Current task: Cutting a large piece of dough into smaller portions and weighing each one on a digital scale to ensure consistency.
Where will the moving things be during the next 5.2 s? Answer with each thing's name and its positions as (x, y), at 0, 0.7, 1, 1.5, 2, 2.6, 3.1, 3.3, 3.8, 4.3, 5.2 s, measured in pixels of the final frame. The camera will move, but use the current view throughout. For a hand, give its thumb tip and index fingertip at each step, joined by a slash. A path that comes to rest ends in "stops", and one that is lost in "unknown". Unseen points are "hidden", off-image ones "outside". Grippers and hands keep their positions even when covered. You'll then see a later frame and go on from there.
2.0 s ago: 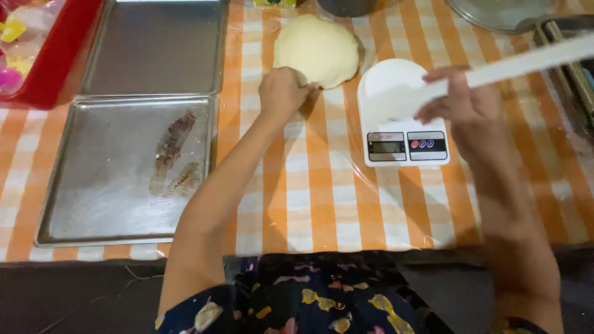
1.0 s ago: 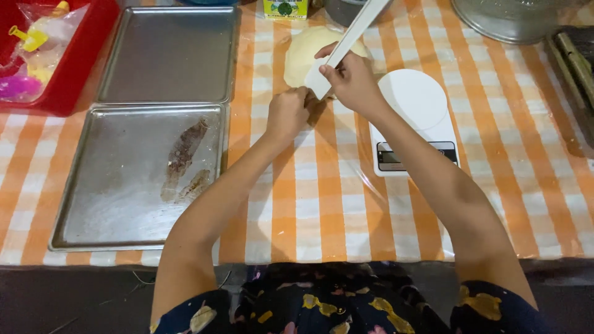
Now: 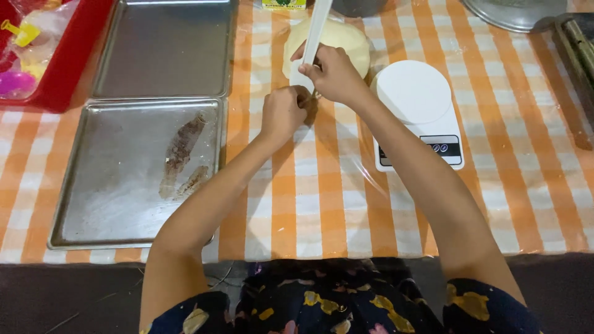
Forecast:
white plastic spatula: (314, 37) (425, 35) (476, 60) (463, 84) (464, 84) (462, 85) (462, 81) (462, 82) (425, 63) (376, 36) (323, 40)
small dough piece: hidden (326, 104) (425, 90) (412, 88) (412, 88) (412, 88) (357, 85) (333, 84) (269, 80) (246, 99) (246, 99)
left hand: (296, 108)/(299, 113) (331, 106)/(331, 102) (421, 87)/(421, 83) (322, 102)/(331, 105) (281, 125)/(288, 128) (319, 117)/(328, 115) (404, 92)/(400, 98) (317, 75)/(323, 71) (277, 84)/(264, 91) (302, 89)/(310, 93) (311, 115)/(307, 118)
right hand: (303, 64)/(295, 64) (411, 40)/(422, 46) (480, 97)/(482, 97) (462, 107)/(477, 112) (469, 109)/(476, 112) (468, 109)/(475, 107) (467, 105)/(472, 107) (466, 106)/(471, 118) (483, 93)/(490, 87) (360, 44)/(358, 40) (311, 50)/(308, 54)

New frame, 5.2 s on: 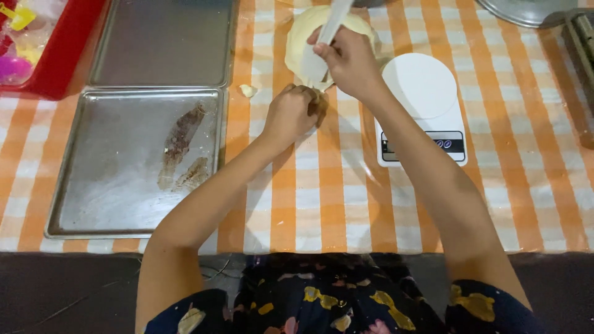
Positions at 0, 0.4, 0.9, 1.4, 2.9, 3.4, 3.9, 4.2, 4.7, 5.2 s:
white plastic spatula: (329, 32) (303, 33) (502, 51) (476, 86) (476, 86) (476, 86) (470, 92) (538, 55) (358, 35) (328, 39)
small dough piece: hidden hidden (316, 97) (336, 84) (417, 76) stops
left hand: (314, 109)/(309, 112) (315, 100)/(304, 109) (310, 103)/(312, 101) (341, 87)/(338, 89) (300, 105)/(302, 110) (304, 103)/(301, 109) (315, 93)/(301, 96) (300, 91)/(299, 98) (311, 87)/(308, 93) (299, 94)/(306, 100)
right hand: (316, 42)/(313, 46) (309, 60)/(303, 66) (502, 60)/(521, 37) (456, 62)/(446, 45) (500, 75)/(490, 69) (490, 77)/(483, 73) (459, 97)/(476, 92) (518, 70)/(526, 66) (339, 42)/(351, 33) (314, 42)/(325, 39)

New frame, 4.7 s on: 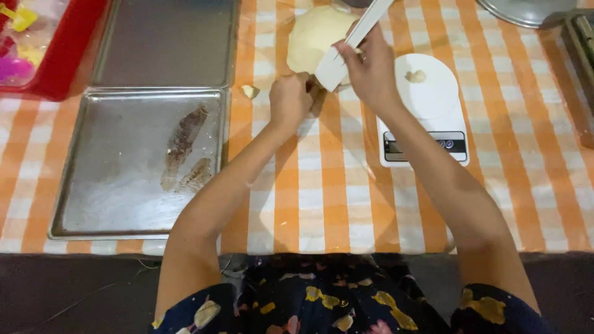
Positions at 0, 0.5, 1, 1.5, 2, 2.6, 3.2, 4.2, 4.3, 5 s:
white plastic spatula: (357, 35) (327, 39) (354, 46) (506, 60) (492, 74) (494, 74) (493, 75) (447, 59) (445, 60) (423, 62)
tiny dough scrap: hidden hidden (343, 90) (372, 80) (402, 68) (393, 70) (393, 70) (416, 58) (393, 40) (361, 41)
left hand: (311, 87)/(308, 92) (299, 94)/(305, 100) (345, 94)/(343, 84) (411, 82)/(402, 88) (396, 73)/(402, 78) (316, 64)/(323, 68) (362, 69)/(368, 66) (415, 60)/(422, 56) (390, 42)/(396, 40) (345, 43)/(333, 47)
right hand: (338, 42)/(350, 33) (313, 42)/(325, 39) (347, 47)/(353, 39) (503, 64)/(501, 57) (486, 85)/(492, 89) (487, 81)/(493, 86) (485, 82)/(496, 88) (434, 72)/(427, 76) (433, 63)/(447, 79) (415, 75)/(430, 79)

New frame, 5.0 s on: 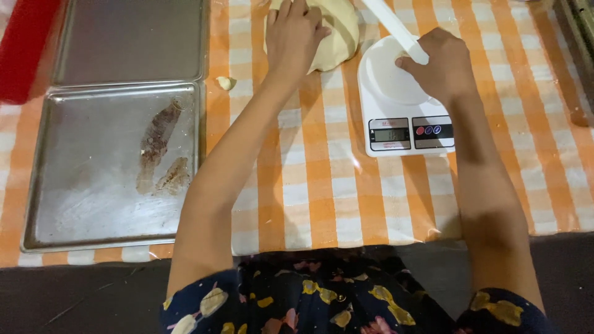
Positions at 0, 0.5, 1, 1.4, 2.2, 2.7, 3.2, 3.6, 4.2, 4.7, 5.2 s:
white plastic spatula: (408, 45) (491, 53) (474, 57) (471, 56) (513, 37) (507, 34) (344, 23) (314, 24) (283, 29) (290, 24) (306, 33)
small dough piece: (401, 59) (400, 59) (400, 59) (343, 76) (242, 108) (233, 106) stops
tiny dough scrap: (342, 25) (320, 27) stops
left hand: (324, 27)/(311, 32) (289, 22)/(300, 25) (345, 27)/(353, 23) (385, 73)/(398, 69) (223, 118)/(233, 123) (310, 71)/(292, 82) (287, 85)/(285, 92) (289, 93)/(295, 100) (284, 95)/(282, 98) (278, 97)/(285, 101) (288, 98)/(310, 97)
right hand: (400, 59)/(416, 63) (476, 54)/(495, 71) (463, 61)/(486, 69) (461, 60)/(484, 70) (511, 24)/(521, 14) (508, 24)/(516, 19) (326, 39)/(324, 34) (304, 36)/(305, 34) (299, 53)/(282, 18) (287, 39)/(286, 38) (302, 46)/(301, 37)

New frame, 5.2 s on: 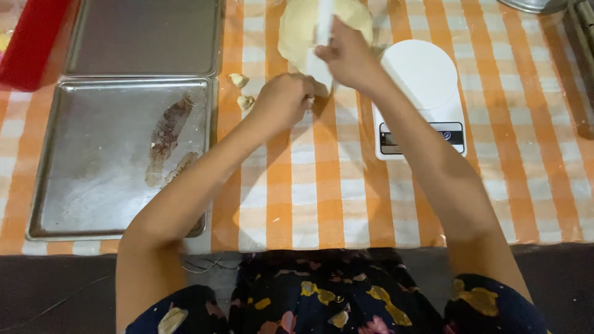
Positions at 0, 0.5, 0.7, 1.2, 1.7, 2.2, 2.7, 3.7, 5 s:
white plastic spatula: (323, 35) (540, 2) (545, 3) (495, 54) (480, 60) (486, 57) (394, 15) (333, 39) (526, 21)
small dough piece: (309, 98) (429, 62) (426, 64) (420, 69) stops
left hand: (301, 99)/(322, 99) (420, 63)/(415, 75) (407, 74)/(415, 82) (310, 56)/(308, 49) (305, 77)/(310, 67) (286, 71)/(301, 59) (286, 73)/(298, 73) (315, 103)/(315, 96) (400, 66)/(399, 62)
right hand: (318, 48)/(317, 40) outside outside (490, 71)/(505, 57) (477, 76)/(485, 73) (478, 74)/(494, 76) (382, 11)/(389, 7) (329, 54)/(329, 42) (577, 15)/outside

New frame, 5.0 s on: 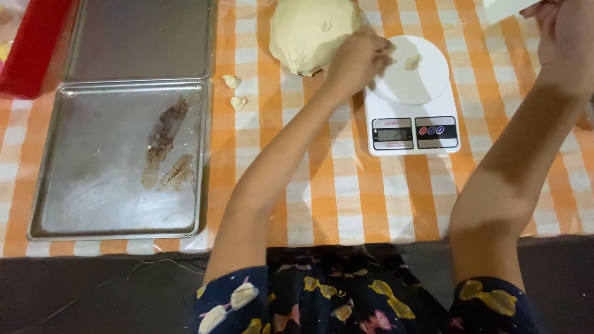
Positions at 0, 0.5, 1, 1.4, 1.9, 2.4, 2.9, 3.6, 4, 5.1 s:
white plastic spatula: (515, 6) (513, 6) (521, 27) (471, 43) (469, 42) (468, 42) (468, 41) (469, 42) (469, 45) (324, 24)
small dough piece: (412, 61) (412, 61) (412, 61) (412, 61) (391, 49) (365, 34) (236, 54) stops
left hand: (389, 56)/(389, 52) (382, 59)/(399, 44) (299, 38)/(298, 47) (294, 43)/(297, 45) (394, 68)/(418, 61) (363, 43)/(355, 44) (220, 60)/(241, 50) (262, 39)/(246, 34) (301, 63)/(314, 62) (299, 87)/(306, 89)
right hand: outside (568, 2)/(543, 11) (520, 45)/(539, 38) (474, 62)/(486, 63) (470, 61)/(483, 49) (467, 59)/(482, 48) (468, 60)/(485, 45) (469, 60)/(486, 47) (468, 61)/(485, 46) (320, 45)/(326, 50)

